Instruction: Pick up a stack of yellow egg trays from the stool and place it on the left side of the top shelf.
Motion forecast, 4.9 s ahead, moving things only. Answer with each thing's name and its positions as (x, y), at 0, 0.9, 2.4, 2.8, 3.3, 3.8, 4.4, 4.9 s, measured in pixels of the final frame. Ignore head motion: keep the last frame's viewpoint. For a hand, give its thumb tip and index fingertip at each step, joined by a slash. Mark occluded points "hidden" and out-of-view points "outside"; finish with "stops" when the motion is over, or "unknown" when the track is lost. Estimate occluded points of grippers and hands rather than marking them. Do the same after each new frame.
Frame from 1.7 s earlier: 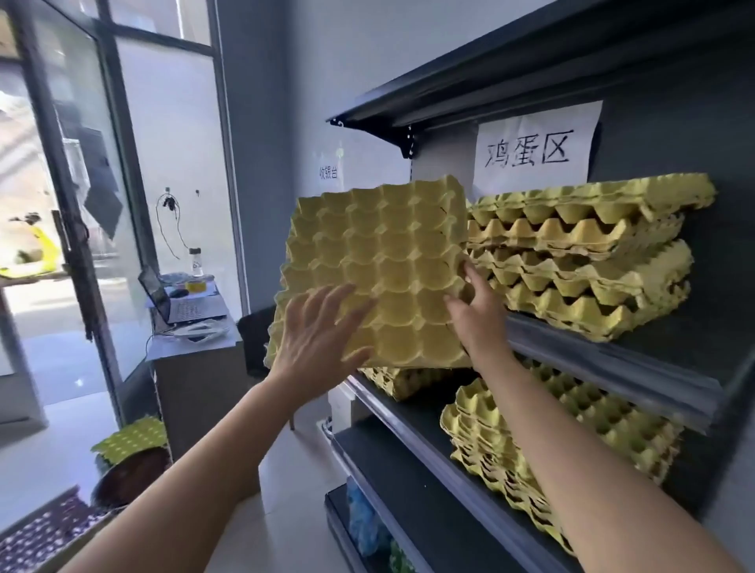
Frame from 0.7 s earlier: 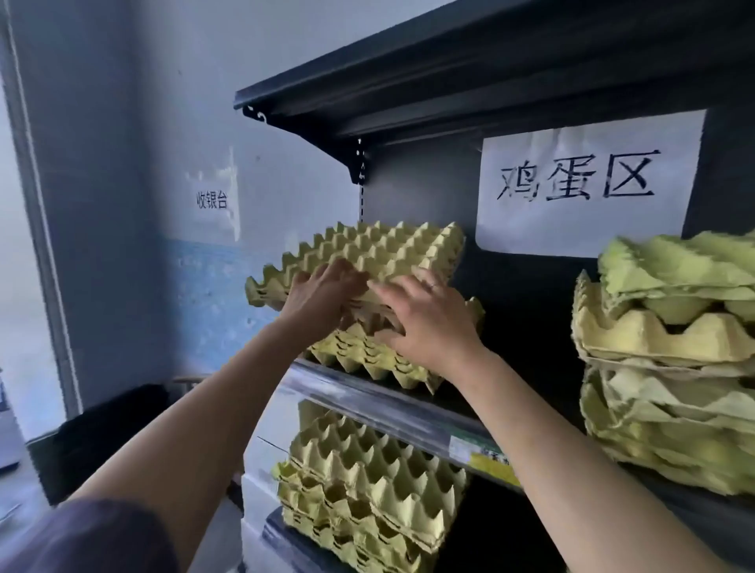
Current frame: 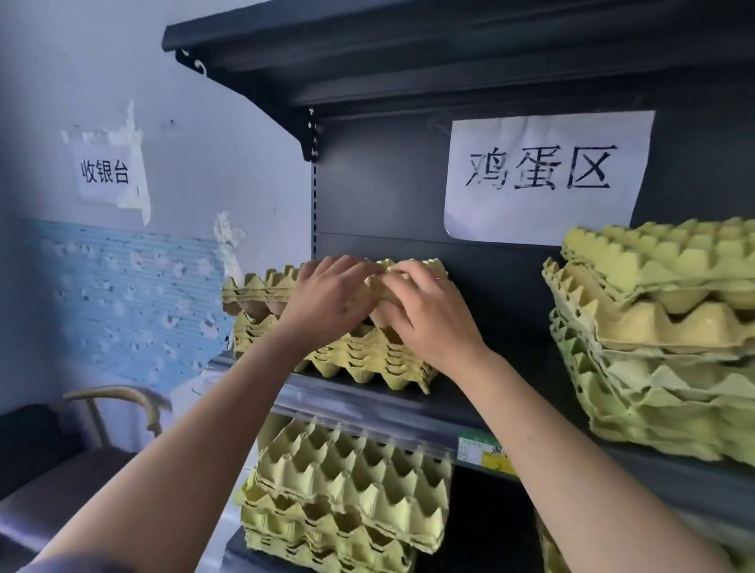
yellow-beige egg tray stack: (330, 287) outside stops
left hand: (376, 291)/(383, 266) outside outside outside outside outside outside outside
right hand: (382, 298)/(384, 282) outside outside outside outside outside outside outside

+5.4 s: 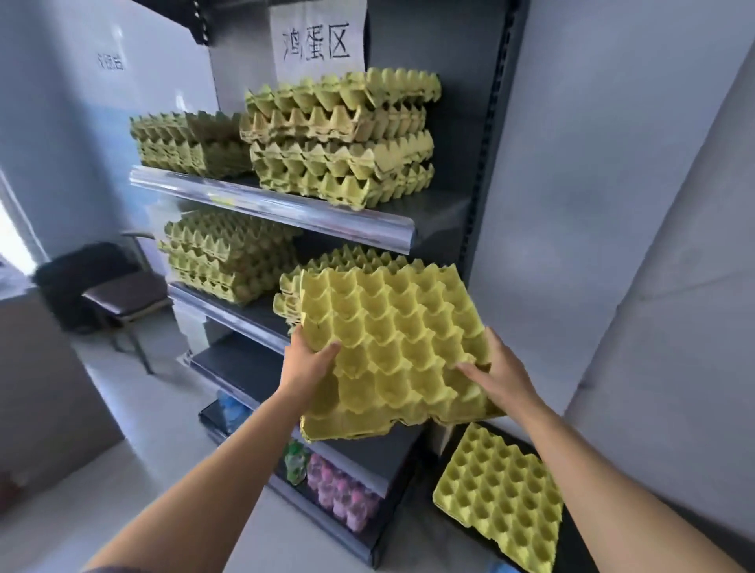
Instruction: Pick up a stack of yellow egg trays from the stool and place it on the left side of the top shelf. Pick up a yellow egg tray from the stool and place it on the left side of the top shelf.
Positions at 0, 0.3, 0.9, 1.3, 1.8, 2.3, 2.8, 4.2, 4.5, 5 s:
yellow egg tray stack: (392, 348) (327, 307) (319, 259) (320, 253) (333, 269) (337, 280) stops
yellow egg tray with dark mark: (501, 494) (501, 494) (501, 494) (501, 494) (501, 494) (501, 494) (501, 494) (543, 457) (587, 418) (599, 406)
left hand: (340, 340)/(314, 323) (278, 304)/(258, 270) (306, 282)/(325, 273) (311, 262)/(320, 261) (328, 290)/(338, 273) (397, 316)/(405, 316) (480, 422)/(493, 420) (504, 436)/(491, 408) (537, 392)/(526, 366) (535, 387)/(513, 336)
right hand: (453, 361)/(478, 331) (373, 322)/(409, 294) (343, 264)/(367, 247) (358, 272)/(350, 254) (351, 315)/(356, 290) (414, 336)/(421, 319) (539, 465)/(543, 446) (594, 503)/(613, 511) (647, 465)/(671, 477) (689, 475)/(715, 473)

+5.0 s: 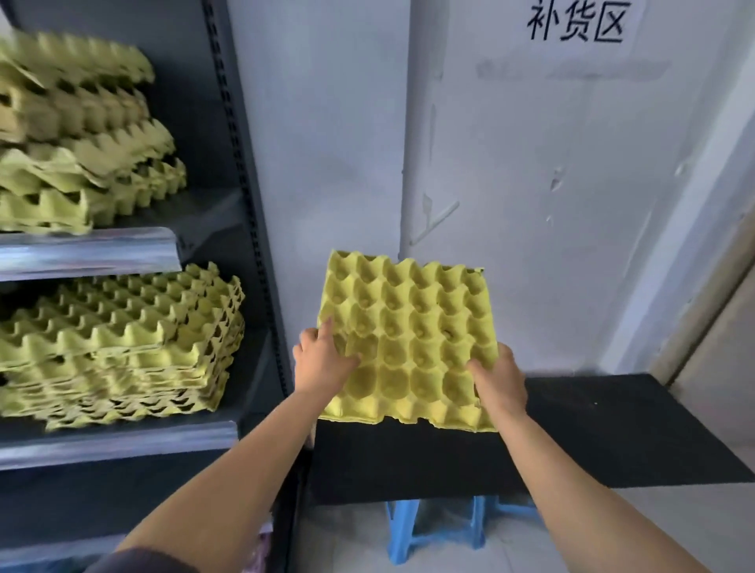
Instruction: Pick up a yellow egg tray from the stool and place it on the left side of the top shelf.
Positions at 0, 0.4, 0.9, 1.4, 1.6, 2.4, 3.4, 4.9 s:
yellow egg tray with dark mark: (407, 340) (320, 293) outside outside outside outside outside outside
yellow-green egg tray: (71, 59) (71, 59) (71, 59) (71, 59) (71, 59) (71, 59) (71, 59) (96, 53)
left hand: (358, 349)/(326, 313) (245, 335)/(205, 274) outside outside outside outside outside outside
right hand: (471, 360)/(483, 350) (406, 314)/(430, 285) (60, 270)/(104, 194) outside outside outside outside outside

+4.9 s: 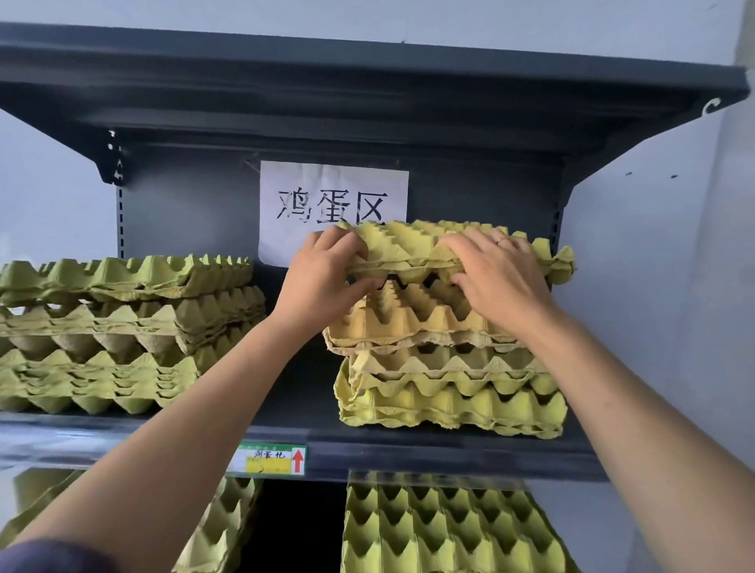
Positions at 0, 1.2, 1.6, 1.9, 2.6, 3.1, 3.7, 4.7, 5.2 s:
yellow-green egg tray: (448, 250) (436, 283) (428, 255) (431, 262) (438, 282) (442, 273) (444, 299) (452, 289) (454, 297)
orange-yellow egg tray: (431, 321) (431, 321) (431, 321) (431, 321) (431, 321) (431, 321) (431, 321) (455, 328) (453, 337)
left hand: (380, 281)/(360, 258) (352, 313)/(347, 294) (393, 299)/(379, 283) (470, 348)/(458, 309) (322, 301)/(341, 260) (391, 309)/(390, 270) (430, 340)/(434, 300) (446, 335)/(450, 292) (414, 317)/(414, 295)
right hand: (457, 272)/(447, 238) (423, 302)/(392, 273) (480, 284)/(444, 253) (532, 312)/(499, 278) (376, 317)/(383, 292) (491, 304)/(468, 249) (485, 333)/(491, 285) (503, 355)/(501, 284) (459, 364)/(459, 272)

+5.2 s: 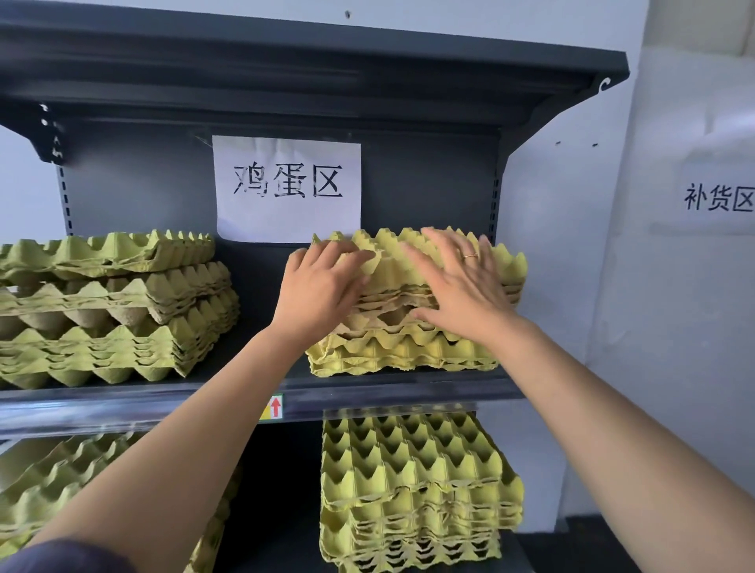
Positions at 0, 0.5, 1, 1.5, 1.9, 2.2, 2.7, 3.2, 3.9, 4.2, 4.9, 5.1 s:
yellow-green egg tray: (407, 260) (408, 259) (399, 227) (411, 250) (412, 265) (411, 271) (407, 257) (394, 269) (392, 270) (398, 269) (406, 271) (394, 272)
orange-yellow egg tray: (407, 295) (412, 296) (398, 280) (410, 282) (418, 298) (417, 306) (400, 296) (391, 299) (377, 299) (384, 298) (391, 297) (392, 305)
pale beige-yellow egg tray: (401, 324) (401, 324) (401, 324) (401, 324) (401, 324) (401, 324) (393, 312) (391, 317) (372, 317) (375, 316) (376, 316) (386, 328)
left hand: (367, 273)/(367, 255) (291, 291)/(309, 249) (331, 284)/(335, 245) (411, 292)/(411, 268) (430, 304)/(429, 275) (414, 344)/(421, 283) (363, 327)/(378, 270) (351, 318)/(354, 264) (458, 319)/(474, 259) (469, 320)/(484, 267) (448, 340)/(437, 292) (427, 353)/(419, 301)
right hand: (408, 312)/(405, 233) (369, 317)/(354, 250) (468, 303)/(439, 245) (517, 259)/(495, 222) (469, 301)/(457, 275) (451, 348)/(452, 283) (443, 329)/(451, 291) (417, 323)/(421, 258) (478, 332)/(494, 269) (505, 319)/(520, 267) (480, 319)/(490, 247) (462, 320)/(446, 263)

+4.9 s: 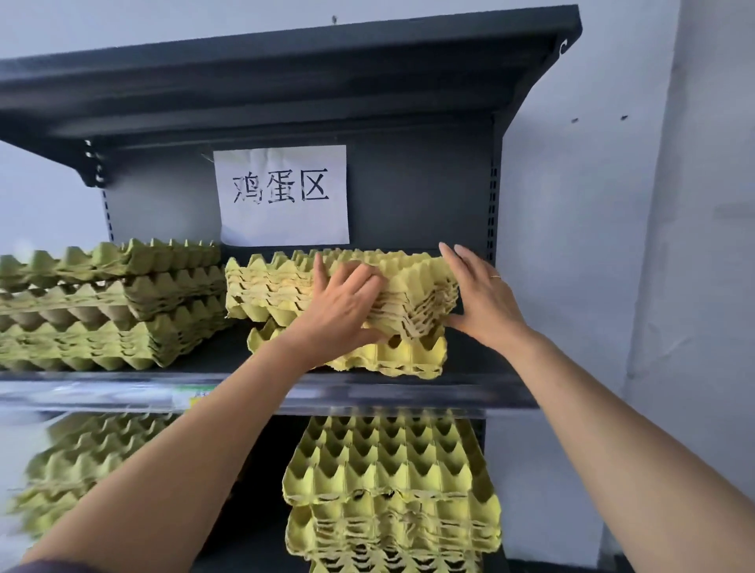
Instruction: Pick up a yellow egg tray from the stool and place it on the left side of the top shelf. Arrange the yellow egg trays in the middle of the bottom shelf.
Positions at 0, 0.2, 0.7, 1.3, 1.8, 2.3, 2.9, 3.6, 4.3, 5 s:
yellow-green egg tray: (348, 269) (337, 271) (349, 248) (362, 274) (356, 271) (326, 253) (312, 269) (338, 263) (354, 293) (384, 293)
orange-yellow egg tray: (348, 297) (350, 304) (351, 291) (348, 312) (365, 306) (330, 288) (314, 303) (341, 298) (358, 335) (389, 333)
pale beige-yellow egg tray: (348, 315) (361, 328) (365, 315) (374, 334) (399, 329) (365, 309) (357, 325) (383, 319) (390, 355) (413, 351)
left hand: (384, 341)/(375, 290) (358, 353)/(353, 299) (303, 319)/(313, 273) (253, 268)/(285, 264) (341, 326)/(347, 261) (295, 304)/(304, 249) (280, 317)/(295, 269) (312, 308)/(328, 261) (335, 355)/(345, 297) (370, 349)/(378, 295)
right hand: (440, 320)/(446, 242) (424, 320)/(403, 261) (415, 289)/(410, 250) (370, 331)/(357, 275) (424, 334)/(429, 271) (370, 312)/(376, 251) (356, 326)/(360, 268) (394, 326)/(399, 267) (388, 339)/(422, 318) (430, 336)/(456, 309)

